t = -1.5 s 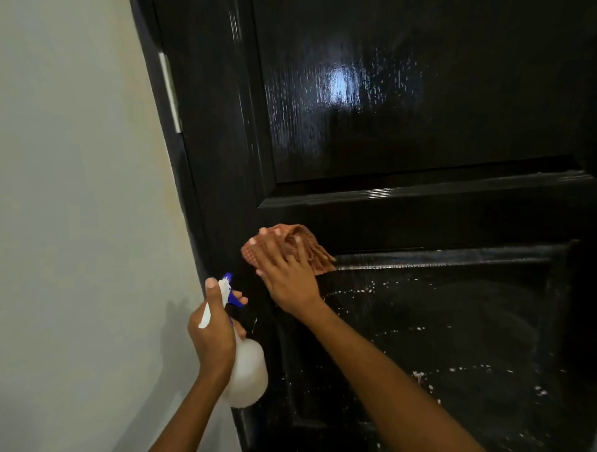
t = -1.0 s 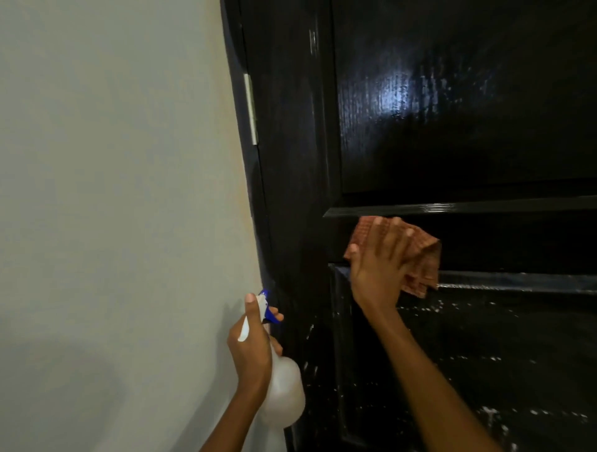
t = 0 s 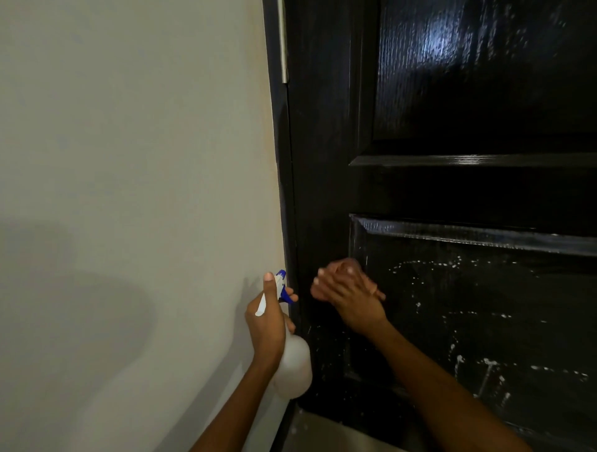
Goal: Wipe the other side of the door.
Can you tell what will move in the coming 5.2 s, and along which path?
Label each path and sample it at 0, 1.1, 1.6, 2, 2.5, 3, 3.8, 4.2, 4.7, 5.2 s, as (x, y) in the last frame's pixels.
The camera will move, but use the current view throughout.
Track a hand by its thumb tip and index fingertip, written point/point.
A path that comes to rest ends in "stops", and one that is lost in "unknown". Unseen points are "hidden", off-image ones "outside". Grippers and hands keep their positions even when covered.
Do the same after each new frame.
white spray bottle with blue nozzle: (289, 343) (322, 313) (308, 332) (307, 347) (312, 340) (328, 330) (352, 331) (403, 332) (447, 319) (446, 321)
red-orange checked cloth: (346, 282) (424, 272) (383, 233) (381, 294) (389, 229) (388, 235) (456, 258) (519, 256) (557, 269) outside
left hand: (267, 279)/(291, 292) (310, 245)/(332, 269) (296, 262)/(319, 283) (296, 273)/(320, 295) (303, 265)/(325, 285) (320, 251)/(339, 270) (350, 252)/(365, 268) (404, 250)/(418, 267) (452, 236)/(465, 260) (450, 241)/(464, 263)
right hand: (342, 304)/(316, 280) (390, 284)/(400, 251) (352, 242)/(361, 212) (370, 324)/(352, 291) (359, 251)/(359, 218) (362, 253)/(357, 223) (415, 244)/(450, 223) (480, 264)/(491, 229) (505, 256)/(536, 233) (572, 254)/outside

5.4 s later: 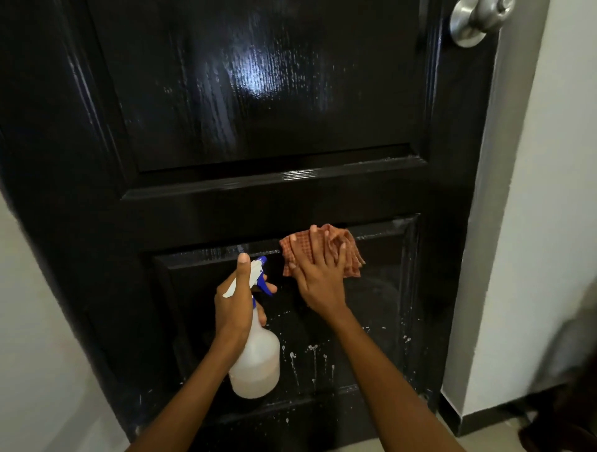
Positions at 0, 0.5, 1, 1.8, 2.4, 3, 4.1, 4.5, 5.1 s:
white spray bottle with blue nozzle: (255, 337) (305, 325) (322, 320) (341, 334) (344, 392) (358, 401) (331, 390) (301, 386) (256, 396)
red-orange checked cloth: (321, 252) (417, 243) (425, 235) (439, 244) (419, 340) (427, 369) (408, 341) (379, 328) (328, 329)
left hand: (242, 258)/(266, 273) (297, 248)/(317, 268) (318, 244)/(335, 265) (340, 260)/(354, 278) (342, 326)/(356, 344) (354, 339)/(363, 358) (321, 327)/(336, 343) (286, 326)/(308, 346) (232, 339)/(259, 352)
right hand: (295, 264)/(297, 235) (391, 234)/(411, 215) (406, 218)/(431, 202) (416, 232)/(442, 215) (422, 316)/(440, 324) (435, 347)/(443, 358) (405, 324)/(424, 324) (361, 318)/(381, 303) (309, 349)/(310, 322)

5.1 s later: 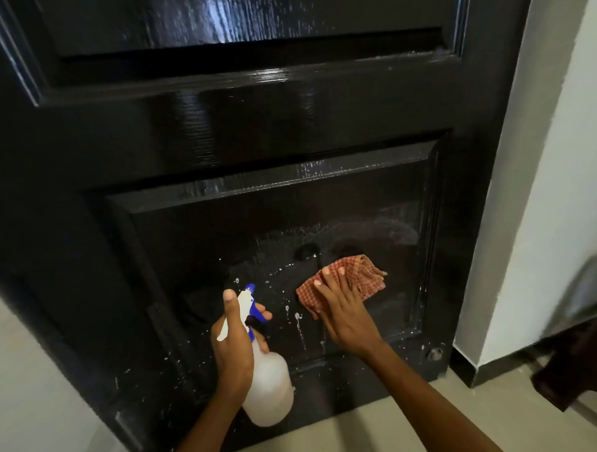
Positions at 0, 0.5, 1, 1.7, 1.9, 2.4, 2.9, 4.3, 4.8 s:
white spray bottle with blue nozzle: (263, 363) (235, 392) (202, 415) (249, 383) (258, 379) (287, 348) (322, 343) (352, 321) (344, 338)
red-orange checked cloth: (341, 283) (331, 292) (268, 309) (364, 240) (408, 271) (362, 216) (406, 304) (412, 286) (415, 274)
left hand: (228, 297)/(263, 313) (200, 318)/(239, 339) (163, 339)/(205, 358) (220, 313)/(252, 322) (228, 311)/(260, 320) (266, 277)/(292, 294) (303, 274)/(327, 292) (340, 248)/(360, 268) (332, 272)/(351, 290)
right hand: (320, 308)/(320, 276) (305, 320)/(305, 282) (245, 344)/(237, 309) (334, 243)/(359, 215) (399, 252)/(426, 250) (341, 227)/(360, 196) (397, 290)/(414, 290) (404, 270)/(422, 271) (402, 269)/(423, 258)

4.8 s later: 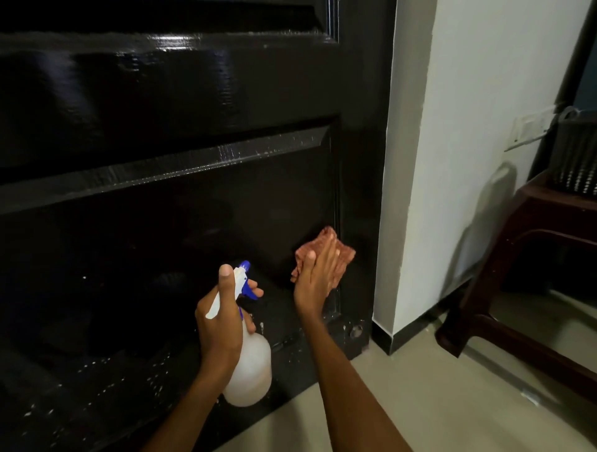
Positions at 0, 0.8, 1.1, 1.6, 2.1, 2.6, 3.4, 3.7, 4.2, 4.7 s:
white spray bottle with blue nozzle: (245, 343) (266, 372) (277, 373) (296, 374) (292, 384) (256, 397) (214, 446) outside outside outside
red-orange checked cloth: (324, 260) (334, 292) (339, 330) (351, 322) (363, 317) (317, 337) (325, 333) (250, 381) (293, 331) (298, 305)
left hand: (224, 273)/(254, 288) (244, 302)/(271, 315) (258, 305)/(282, 319) (278, 313)/(300, 327) (274, 324)/(295, 343) (237, 338)/(262, 351) (195, 378)/(224, 389) (151, 415)/(177, 425) (129, 416)/(160, 423) (133, 408)/(167, 417)
right hand: (312, 257)/(331, 243) (325, 284)/(341, 275) (344, 310)/(356, 318) (343, 311)/(361, 309) (361, 304)/(375, 301) (307, 330)/(321, 323) (311, 326)/(324, 318) (230, 380)/(250, 362) (281, 319)/(298, 303) (276, 305)/(297, 283)

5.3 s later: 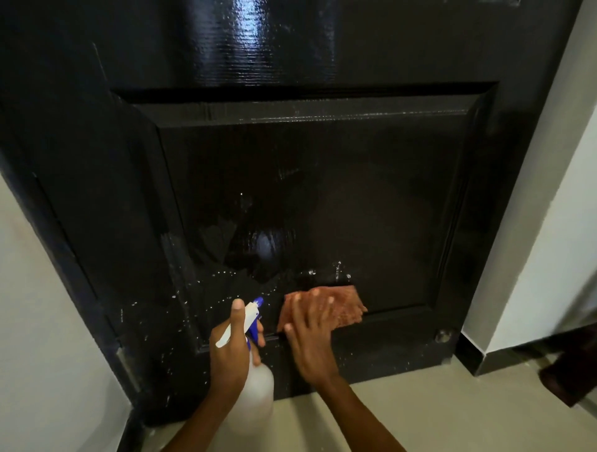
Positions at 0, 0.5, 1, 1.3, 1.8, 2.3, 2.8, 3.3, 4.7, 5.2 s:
white spray bottle with blue nozzle: (252, 371) (221, 381) (183, 381) (171, 383) (177, 378) (137, 402) (122, 426) (89, 435) outside outside
red-orange checked cloth: (322, 308) (365, 287) (289, 282) (247, 255) (243, 247) (257, 202) (224, 301) (200, 214) (120, 273) (145, 326)
left hand: (237, 304)/(263, 335) (203, 308)/(235, 332) (144, 314)/(186, 332) (132, 313)/(176, 326) (139, 305)/(184, 318) (97, 326)/(144, 340) (91, 337)/(137, 353) (41, 350)/(102, 358) (18, 383)/(82, 384) (10, 388)/(71, 390)
right hand: (289, 324)/(300, 294) (342, 289)/(363, 269) (257, 311)/(257, 276) (231, 281)/(212, 252) (226, 287)/(201, 255) (211, 226)/(216, 190) (225, 327)/(191, 309) (181, 256)/(166, 216) (113, 295)/(74, 266) (153, 351)/(109, 341)

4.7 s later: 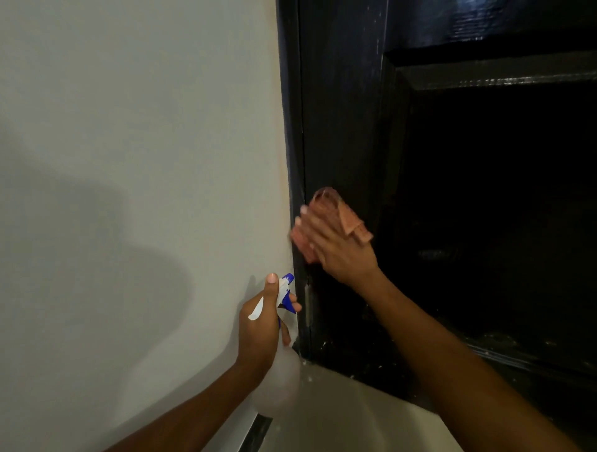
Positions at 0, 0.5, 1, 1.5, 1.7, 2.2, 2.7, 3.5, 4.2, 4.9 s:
white spray bottle with blue nozzle: (280, 354) (274, 358) (280, 372) (266, 416) (270, 415) (312, 400) (290, 396) (309, 383) (297, 389) (283, 401)
red-orange checked cloth: (328, 226) (329, 277) (343, 302) (323, 352) (342, 348) (446, 354) (376, 318) (384, 294) (380, 293) (332, 304)
left hand: (269, 279)/(294, 299) (267, 280)/(286, 300) (276, 300)/(292, 316) (268, 341)/(287, 350) (274, 342)/(295, 352) (315, 322)/(334, 345) (288, 318)/(310, 339) (312, 309)/(331, 331) (292, 310)/(313, 334) (277, 325)/(293, 338)
right hand: (318, 242)/(303, 210) (330, 300)/(304, 277) (344, 326)/(321, 297) (319, 376)/(313, 354) (345, 376)/(330, 350) (453, 380)/(412, 355) (370, 337)/(346, 309) (375, 320)/(356, 286) (367, 309)/(358, 276) (329, 323)/(317, 288)

